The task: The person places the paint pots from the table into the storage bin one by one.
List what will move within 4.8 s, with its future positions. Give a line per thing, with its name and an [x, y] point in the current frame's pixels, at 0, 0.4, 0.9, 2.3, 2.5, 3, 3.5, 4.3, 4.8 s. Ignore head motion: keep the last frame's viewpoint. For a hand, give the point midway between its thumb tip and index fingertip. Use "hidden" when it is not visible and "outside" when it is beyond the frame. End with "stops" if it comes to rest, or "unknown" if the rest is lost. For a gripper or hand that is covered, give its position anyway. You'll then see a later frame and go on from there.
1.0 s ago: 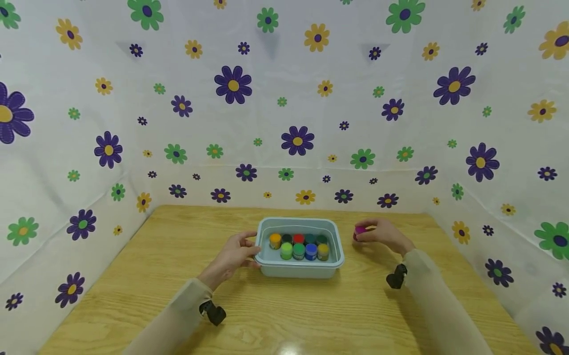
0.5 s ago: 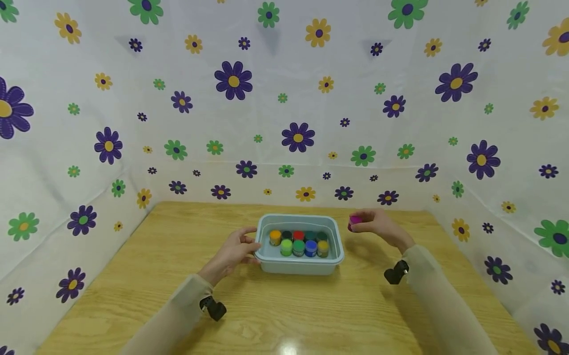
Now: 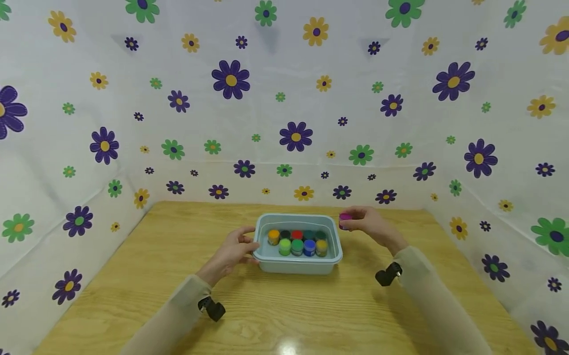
magenta-lidded paint pot: [345, 221] [335, 222] [322, 228] [275, 243] [273, 245] stops
right hand: [340, 218] [331, 219] [318, 226] [273, 239] [271, 241] [272, 241] [273, 243] [280, 235] [296, 229]

